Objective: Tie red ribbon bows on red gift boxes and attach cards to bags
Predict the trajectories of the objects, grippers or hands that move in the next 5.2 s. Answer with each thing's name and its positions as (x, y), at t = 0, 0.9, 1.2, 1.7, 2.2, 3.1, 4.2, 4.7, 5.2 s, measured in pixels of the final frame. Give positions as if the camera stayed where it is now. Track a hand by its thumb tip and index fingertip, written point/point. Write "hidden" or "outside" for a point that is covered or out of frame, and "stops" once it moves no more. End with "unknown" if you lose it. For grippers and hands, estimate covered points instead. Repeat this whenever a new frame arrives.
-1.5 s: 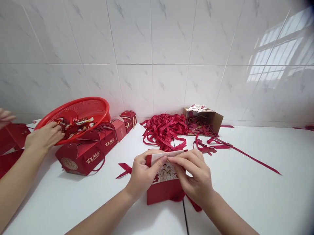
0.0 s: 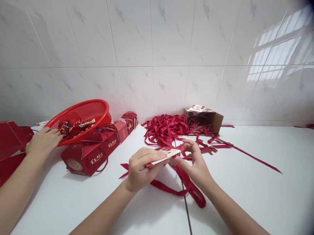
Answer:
red gift box with white illustrated panel and tan handle: (163, 160) (167, 164) (168, 164) (166, 165) (163, 163) (164, 163) (168, 162) (165, 161) (288, 121)
left hand: (166, 161)/(168, 160) (172, 169)/(174, 169) (176, 173)/(177, 174) (173, 168)/(173, 168) (171, 169)/(165, 157) (169, 167)/(173, 162) (169, 168)/(172, 165) (156, 148)/(157, 144) (169, 162)/(168, 149)
right hand: (176, 158)/(183, 142) (203, 142)/(210, 137) (195, 150)/(190, 140) (179, 162)/(174, 159) (177, 162)/(170, 161) (177, 170)/(171, 168) (180, 165)/(177, 165) (174, 167)/(173, 156) (208, 139)/(210, 136)

